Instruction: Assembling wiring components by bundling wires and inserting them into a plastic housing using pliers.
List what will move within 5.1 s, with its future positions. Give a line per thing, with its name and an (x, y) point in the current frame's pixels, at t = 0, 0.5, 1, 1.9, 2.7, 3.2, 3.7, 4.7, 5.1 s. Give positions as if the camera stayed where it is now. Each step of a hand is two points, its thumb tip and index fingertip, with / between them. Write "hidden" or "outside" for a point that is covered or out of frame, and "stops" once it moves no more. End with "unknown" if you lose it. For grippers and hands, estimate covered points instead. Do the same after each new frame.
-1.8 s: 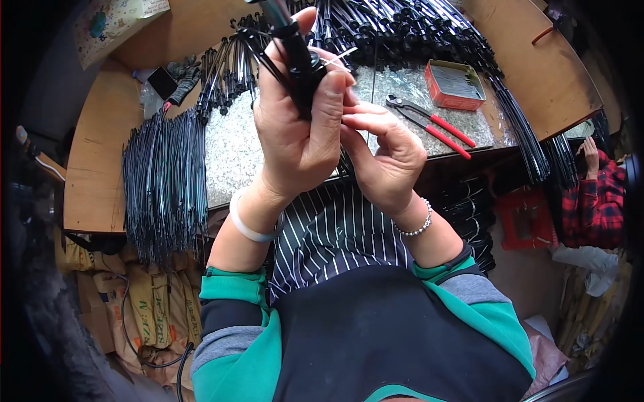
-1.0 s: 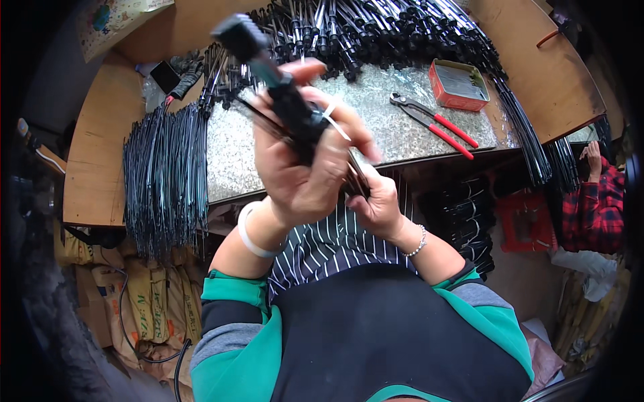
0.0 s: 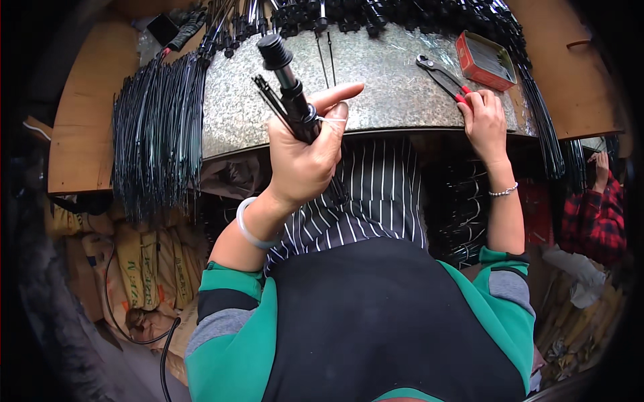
black umbrella frame with shaft and ribs: (307, 129) (309, 121) (307, 126) (318, 126) (311, 125) (318, 127) (289, 124) (535, 102) (530, 91)
red-handled pliers: (455, 88) (390, 144) (387, 147) (388, 172) (385, 152) (388, 150) (419, 96) (443, 97) (443, 97)
left hand: (342, 109)/(353, 88) (342, 102)/(353, 89) (344, 109)/(355, 95) (358, 124)/(364, 102) (343, 113)/(353, 97) (344, 118)/(359, 99) (327, 88)/(340, 53) (351, 98)/(350, 72) (202, 76)/(189, 70)
right hand: (462, 104)/(469, 99) (426, 194)/(433, 178) (421, 194)/(432, 176) (403, 221)/(394, 197) (416, 200)/(401, 147) (417, 181)/(406, 168) (435, 122)/(441, 109) (541, 143)/(546, 120) (544, 136)/(545, 112)

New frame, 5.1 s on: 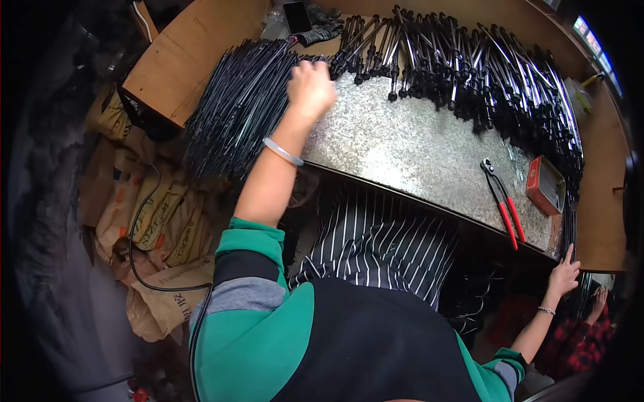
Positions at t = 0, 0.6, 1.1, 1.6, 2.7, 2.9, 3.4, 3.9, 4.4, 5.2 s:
black umbrella frame with shaft and ribs: (570, 221) (565, 248) hidden hidden hidden hidden hidden hidden hidden hidden
red-handled pliers: (502, 201) (502, 196) (524, 208) stops
bundle of black umbrella ribs: hidden (252, 96) (277, 63) (514, 108) (447, 208) (454, 206) (454, 209) (493, 198) (498, 187) (495, 188)
left hand: (329, 84)/(319, 70) (269, 79)/(257, 78) (276, 75)/(266, 58) (475, 126)/(470, 93) (409, 261)/(406, 281) (413, 267)/(402, 289) (418, 285)/(408, 303) (461, 234)/(471, 179) (507, 153)/(510, 108) (505, 136)/(499, 98)
right hand: (564, 263)/(574, 243) (508, 220)/(520, 204) (487, 205)/(503, 186) (491, 80)/(461, 80) (493, 202)/(513, 188) (495, 224)/(500, 212) (445, 260)/(438, 262) (477, 294)/(460, 279) (478, 294)/(468, 263) (486, 268)/(481, 237)

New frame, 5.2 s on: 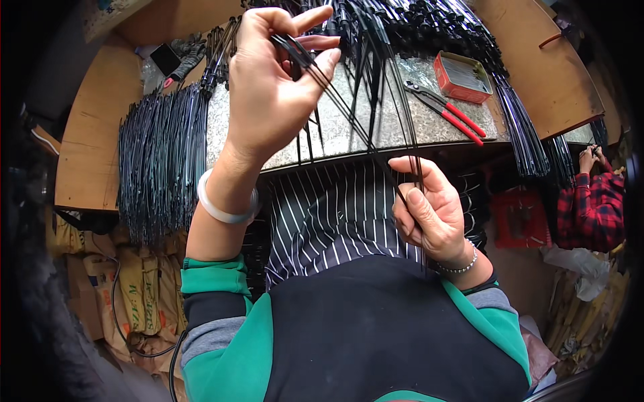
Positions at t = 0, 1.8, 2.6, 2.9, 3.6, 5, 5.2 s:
bundle of black umbrella ribs: (362, 106) (399, 74) (381, 127) (381, 123) stops
left hand: (337, 50)/(305, 22) (307, 52)/(337, 43) (384, 116)/(386, 106) (382, 122)/(388, 99) (378, 130)/(409, 127) (386, 128)/(412, 126) (386, 128)/(412, 126)
right hand: (411, 190)/(390, 162) (463, 150)/(422, 133) (413, 152)/(411, 142) (379, 118)/(375, 104) (403, 115)/(393, 94) unknown

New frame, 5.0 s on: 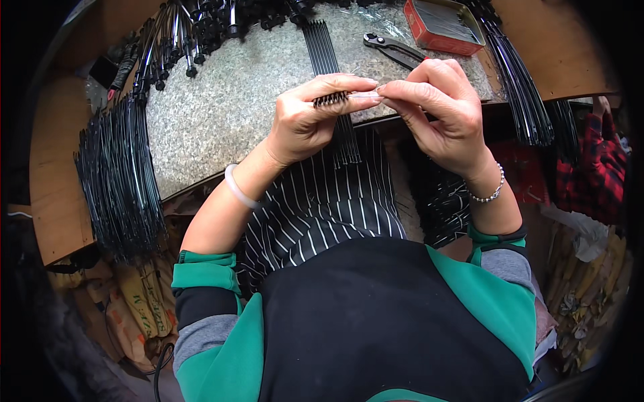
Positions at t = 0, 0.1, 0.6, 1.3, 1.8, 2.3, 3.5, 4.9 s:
bundle of black umbrella ribs: (331, 95) (331, 96) (335, 98) (336, 99) (335, 96) (337, 99) (297, 207) (293, 202)
thin silver binding wire: hidden hidden (365, 108) (352, 114) (346, 115) (331, 141) (262, 301) (250, 293)
left hand: (341, 104)/(376, 99) (342, 104)/(376, 100) (349, 112)/(382, 110) (356, 117)/(377, 113) (353, 118)/(378, 111) (352, 142)/(356, 112) (317, 261)/(322, 204) (305, 247)/(315, 206)

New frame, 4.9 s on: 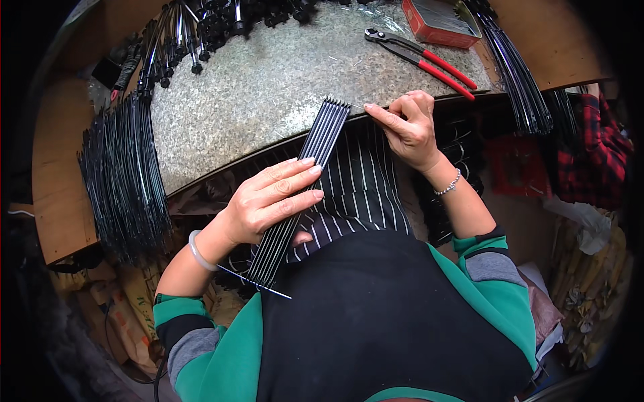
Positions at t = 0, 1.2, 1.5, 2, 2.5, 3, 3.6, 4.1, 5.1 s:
bundle of black umbrella ribs: (300, 191) (302, 196) (310, 198) (387, 103) (381, 113) (381, 115) (345, 136) (335, 131) (294, 113)
thin silver binding wire: (257, 283) (257, 285) (262, 280) (345, 50) (355, 65) (352, 61) (310, 85) (303, 80) (237, 65)
thin silver binding wire: (350, 105) (345, 104) (344, 106) (348, 131) (352, 159) (356, 191) hidden hidden hidden
umbrella shaft with black hub: hidden hidden hidden hidden outside (227, 90) (226, 177) (230, 175) (250, 157)
left hand: (312, 236)/(321, 193) (312, 239)/(322, 203) (320, 238)/(329, 205) (380, 149)/(389, 102) outside (123, 12)/outside (175, 113)/(192, 39) (186, 116)/(185, 53) (213, 94)/(205, 44)
right hand: (379, 119)/(367, 107) (374, 119)/(359, 104) (379, 123)/(361, 105) (347, 174)/(328, 143) (364, 146)/(340, 142) (374, 133)/(347, 135) (343, 158)/(321, 164) (338, 150)/(323, 158) (287, 134)/(278, 153)

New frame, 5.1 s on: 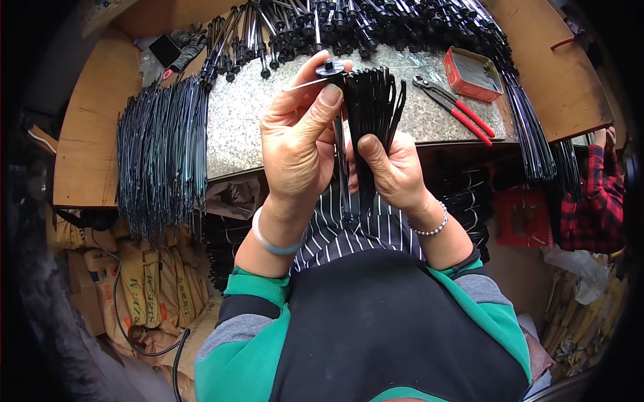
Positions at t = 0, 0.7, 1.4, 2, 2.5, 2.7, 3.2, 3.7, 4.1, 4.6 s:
bundle of black umbrella ribs: (371, 126) (374, 133) (379, 132) (374, 128) (371, 135) (374, 139) (377, 142) (376, 147) stops
thin silver binding wire: (337, 77) (371, 85) (386, 85) (399, 80) (385, 85) (387, 91) (390, 93) (390, 99) (391, 99) (391, 104)
umbrella shaft with black hub: (339, 146) (359, 137) (367, 134) (369, 127) (361, 129) (365, 134) (368, 136) (368, 142) stops
left hand: (330, 90)/(324, 52) (338, 77)/(367, 65) (359, 86)/(356, 62) (350, 82)/(368, 64) (359, 92)/(354, 70) (361, 97)/(361, 74) (359, 100)/(360, 75) (353, 111)/(362, 84) (352, 110)/(363, 82) (348, 109)/(374, 88)
right hand: (368, 138)/(347, 155) (375, 134)/(351, 123) (385, 130)/(372, 102) (375, 124)/(368, 107) (376, 131)/(385, 120) (377, 132)/(385, 123) (380, 135)/(389, 127) (381, 138)/(390, 131) (380, 137)/(389, 131) (377, 144)/(384, 137)

